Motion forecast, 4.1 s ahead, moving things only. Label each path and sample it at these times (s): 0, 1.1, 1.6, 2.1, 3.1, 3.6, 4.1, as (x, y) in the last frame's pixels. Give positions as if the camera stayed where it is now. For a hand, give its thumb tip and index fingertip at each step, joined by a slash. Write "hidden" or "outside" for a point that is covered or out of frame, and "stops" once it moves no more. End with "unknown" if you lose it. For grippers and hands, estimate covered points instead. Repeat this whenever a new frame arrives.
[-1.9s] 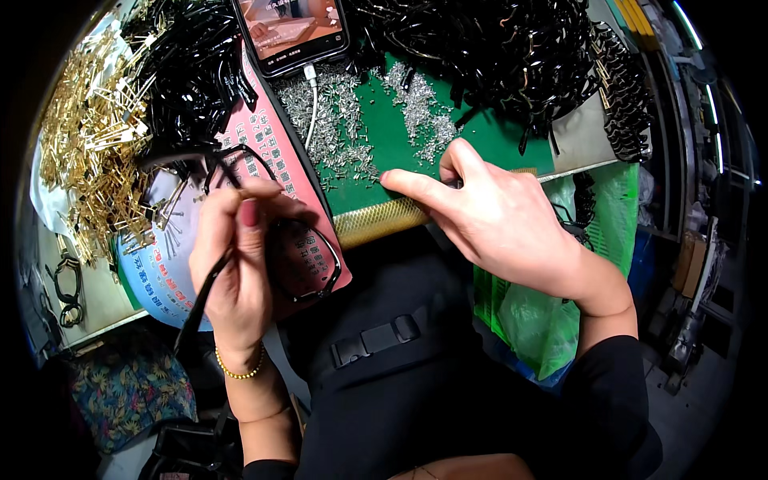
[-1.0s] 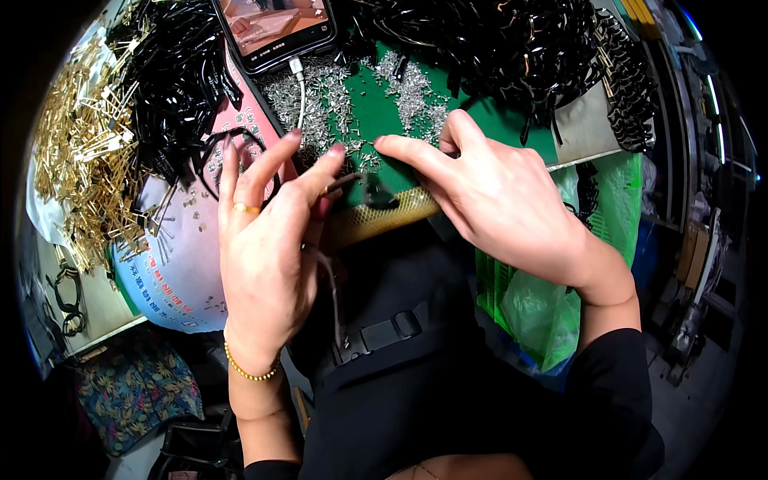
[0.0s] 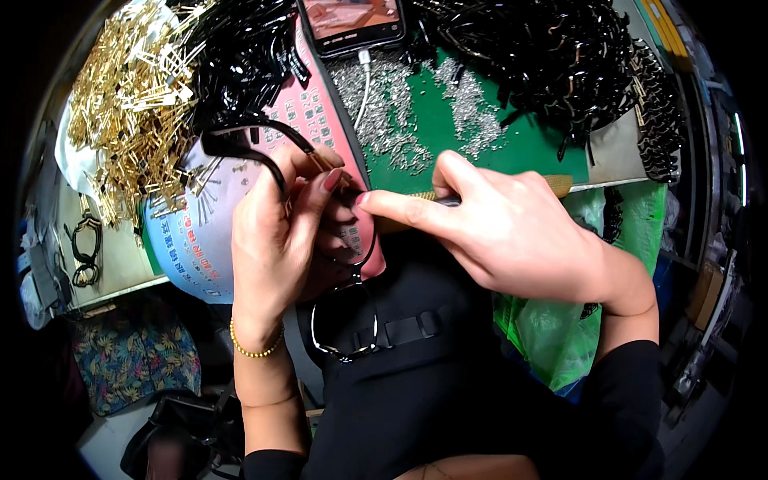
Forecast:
black electric screwdriver: (450, 202) (433, 199) (433, 199) (435, 190) (429, 196) (430, 183) (432, 180)
black and gold temple arm: (278, 127) (294, 148) (299, 132) (304, 115) (296, 116) (325, 136) (336, 232)
black and gold temple arm: (262, 160) (283, 170) (288, 151) (293, 133) (290, 136) (309, 148) (319, 256)
left hand: (326, 178)/(331, 170) (327, 185)/(333, 173) (341, 199)/(349, 177) (333, 174)/(338, 162) (331, 169)/(331, 148) (313, 186)/(329, 174) (329, 188)/(341, 177)
right hand: (456, 228)/(379, 200) (441, 225)/(377, 198) (445, 223)/(384, 197) (437, 214)/(372, 183) (434, 215)/(361, 183) (418, 201)/(381, 172) (409, 199)/(393, 169)

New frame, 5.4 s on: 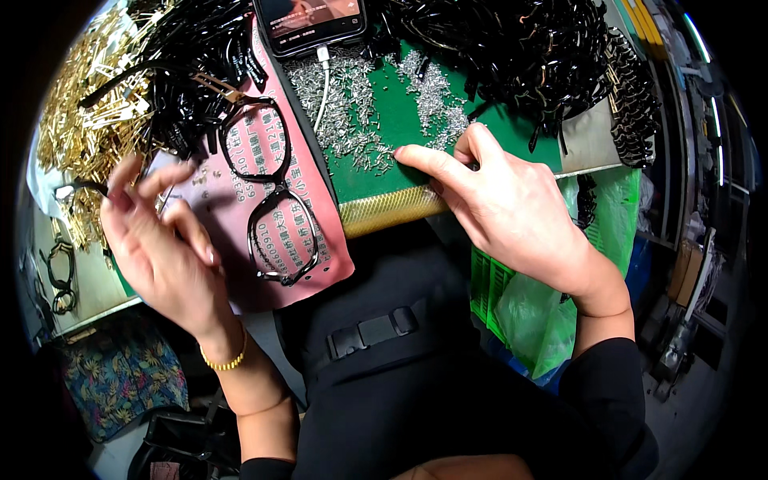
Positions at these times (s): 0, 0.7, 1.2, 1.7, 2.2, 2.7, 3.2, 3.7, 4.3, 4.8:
black eyeglass frame front: (280, 188) (280, 188) (268, 144) (267, 145) (266, 140) (270, 141) (205, 283) (64, 297) hidden hidden
black electric screwdriver: hidden hidden hidden hidden (518, 203) (483, 187) (483, 116) hidden hidden (593, 156)
black and gold temple arm: (162, 67) (162, 67) (149, 33) (138, 50) (127, 70) (133, 74) hidden hidden hidden hidden
black and gold temple arm: (94, 187) (315, 391) (237, 327) (240, 337) (269, 343) (257, 340) hidden (43, 231) hidden hidden
left hand: (123, 196)/(139, 152) (327, 309)/(311, 318) (290, 255)/(276, 254) (288, 253)/(276, 247) (285, 248)/(279, 245) (278, 249)/(271, 250) (235, 424)/(206, 370) (69, 226)/(61, 245) (85, 228)/(85, 242) (62, 240)/(57, 223)
right hand: (446, 186)/(411, 154) (449, 191)/(389, 153) (387, 245)/(319, 216) (386, 239)/(313, 221) (386, 238)/(316, 217) (333, 241)/(310, 210) (506, 140)/(496, 111) (504, 108)/(483, 95) (486, 127)/(480, 112) (550, 144)/(564, 138)

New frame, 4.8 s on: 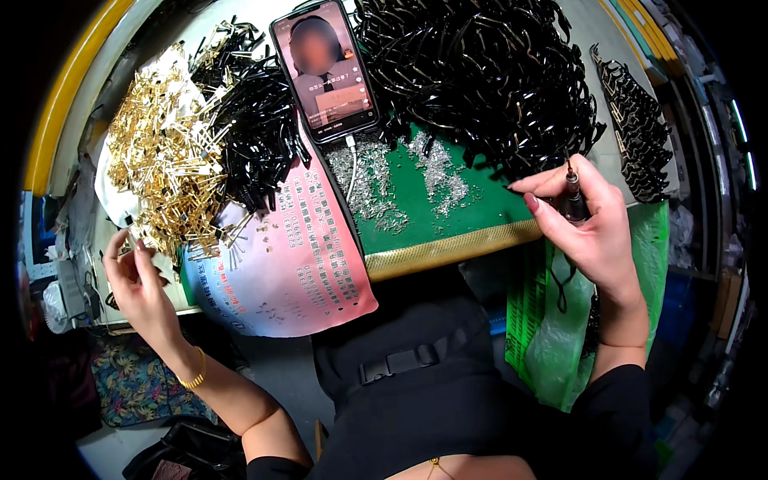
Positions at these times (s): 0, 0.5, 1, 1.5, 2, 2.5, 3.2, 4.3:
black electric screwdriver: (575, 204) (546, 199) (509, 218) (473, 299) (468, 314) (471, 286) (473, 257) (484, 269)
black temple arm: (516, 188) (512, 215) (468, 222) (425, 294) (430, 320) (401, 184) (398, 189) (410, 194)
gold metal hinge piece: (134, 238) (216, 257) (335, 277) (394, 299) (411, 319) (401, 241) (385, 245) (391, 243)
left hand: (139, 247)/(135, 233) (307, 253)/(310, 250) (328, 294)/(334, 282) (383, 308)/(390, 291) (388, 323)/(395, 313) (407, 254)/(406, 231) (388, 255)/(397, 241) (396, 252)/(400, 236)
right hand: (534, 199)/(547, 192) (512, 200)/(519, 194) (466, 238)/(466, 221) (437, 305)/(407, 283) (443, 309)/(450, 281) (492, 252)/(463, 228) (462, 261)/(429, 228) (459, 273)/(430, 240)

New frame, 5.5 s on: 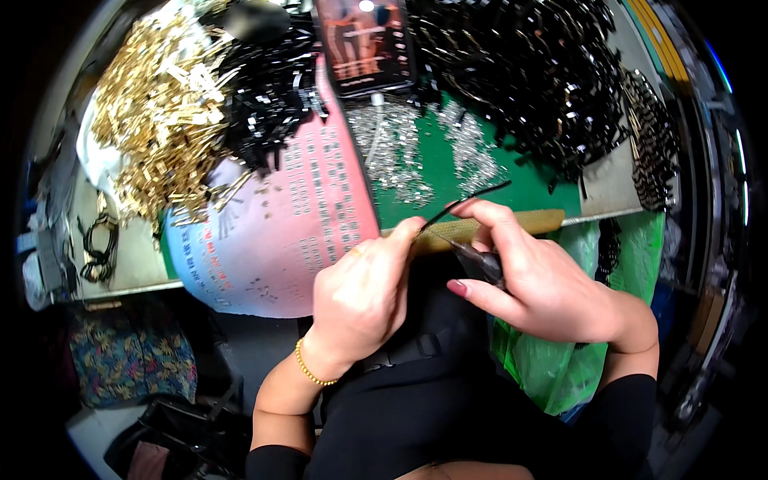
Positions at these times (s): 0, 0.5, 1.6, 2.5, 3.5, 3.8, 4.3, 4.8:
black electric screwdriver: (486, 264) (253, 127) (523, 228) hidden (500, 250) (499, 249) (479, 240) (452, 250)
black temple arm: (460, 202) (237, 210) (422, 353) (418, 291) (413, 279) (425, 278) (312, 243) (206, 208)
black temple arm: hidden hidden (508, 215) (412, 168) (414, 164) (418, 168) (421, 191) (200, 129)
gold metal hinge piece: hidden (229, 191) (431, 266) (419, 225) (407, 216) (411, 216) hidden hidden
left hand: (387, 252)/(392, 211) (225, 213)/(215, 204) (416, 273)/(418, 263) (424, 235)/(424, 209) (412, 231)/(416, 208) (414, 232)/(419, 205) (388, 232)/(405, 197) (236, 174)/(245, 154)
right hand: (463, 275)/(459, 208) (285, 145)/(278, 118) (471, 234)/(473, 225) (517, 239)/(490, 208) (473, 251)/(440, 210) (474, 251)/(439, 208) (468, 258)/(471, 209) (615, 169)/(621, 159)

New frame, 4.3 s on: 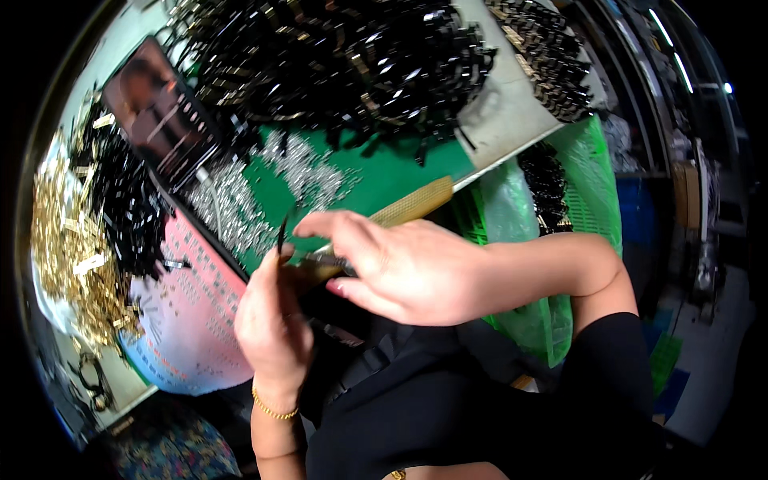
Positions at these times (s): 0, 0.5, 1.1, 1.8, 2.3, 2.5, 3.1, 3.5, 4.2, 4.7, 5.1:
black eyeglass frame front: hidden (490, 92) (234, 317) (217, 296) (228, 299) (258, 342) (270, 347) (272, 349) (273, 345) (274, 347) (258, 328)
black electric screwdriver: (342, 264) (322, 284) (300, 305) hidden hidden hidden hidden (299, 267) (291, 260) (288, 258) (294, 253)
black temple arm: (212, 326) (136, 328) (210, 382) (157, 335) (127, 299) (142, 290) (213, 252) (240, 250) (214, 244) (215, 239) (155, 258)
black temple arm: (282, 234) (103, 269) (153, 295) (181, 282) (94, 283) (142, 266) (158, 265) (204, 289) (160, 254) (159, 255) (135, 289)
gold metal hinge piece: hidden hidden (188, 307) (158, 282) (139, 263) (190, 273) (212, 270) (213, 268) (214, 265) (215, 265) (182, 271)
left hand: (272, 285)/(266, 250) (142, 291)/(142, 270) (194, 308)/(196, 284) (217, 289)/(226, 271) (149, 266)/(147, 249) (191, 278)/(191, 263) (219, 285)/(215, 273) (224, 290)/(220, 275) (219, 279)/(217, 275) (222, 279)/(218, 274) (181, 274)/(183, 262)
right hand: (336, 288)/(320, 236) (491, 101)/(495, 86) (308, 312)/(279, 281) (359, 239)/(305, 228) (353, 241)/(286, 232) (355, 261)/(278, 250) (322, 288)/(264, 284) (319, 288)/(265, 281) (306, 274)/(239, 277) (290, 271)/(243, 263) (286, 281)/(244, 238)

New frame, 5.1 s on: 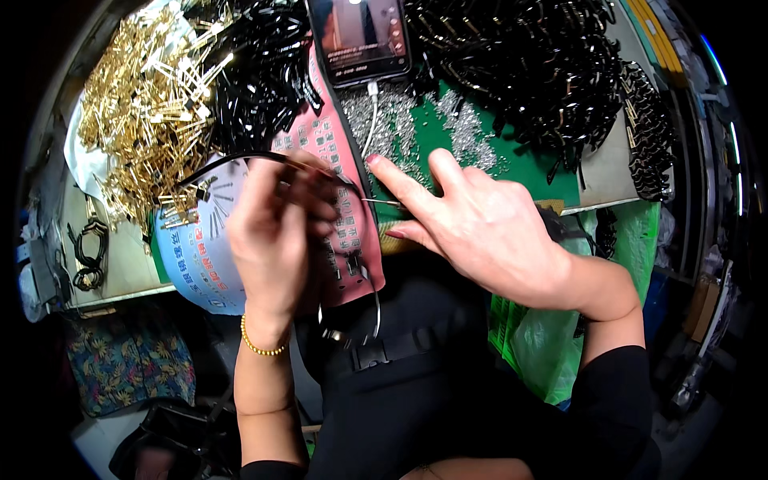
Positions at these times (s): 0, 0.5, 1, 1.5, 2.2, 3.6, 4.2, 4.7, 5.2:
black eyeglass frame front: (358, 262) (325, 189) (325, 189) (328, 166) (328, 167) (322, 166) (323, 165) (210, 330) (98, 234)
black electric screwdriver: (434, 204) (475, 215) (470, 210) (460, 229) hidden (516, 204) (513, 208) hidden hidden
black temple arm: (283, 137) (178, 123) (184, 245) (308, 324) (269, 344) (276, 295) (271, 286) hidden hidden
black temple arm: (228, 160) (209, 64) (209, 64) (219, 62) (204, 71) (188, 88) (216, 92) hidden hidden
gold metal hinge piece: hidden hidden (246, 244) (336, 276) (325, 276) (315, 261) (320, 260) hidden hidden
gold metal hinge piece: (300, 167) (281, 93) (281, 93) (282, 75) (284, 77) (270, 82) (282, 83) hidden hidden
left hand: (296, 169)/(308, 158) (186, 173)/(214, 138) (244, 248)/(240, 232) (344, 266)/(329, 267) (330, 262)/(326, 260) (316, 249)/(319, 249) (328, 247)/(319, 247) (264, 326)/(240, 320) (105, 234)/(79, 236)
right hand: (406, 227)/(391, 166) (473, 231)/(443, 200) (463, 232)/(422, 200) (453, 257)/(392, 218) (425, 258)/(365, 238) (390, 252)/(374, 231) (379, 247)/(354, 218) (429, 231)/(414, 217) (449, 222)/(439, 213)

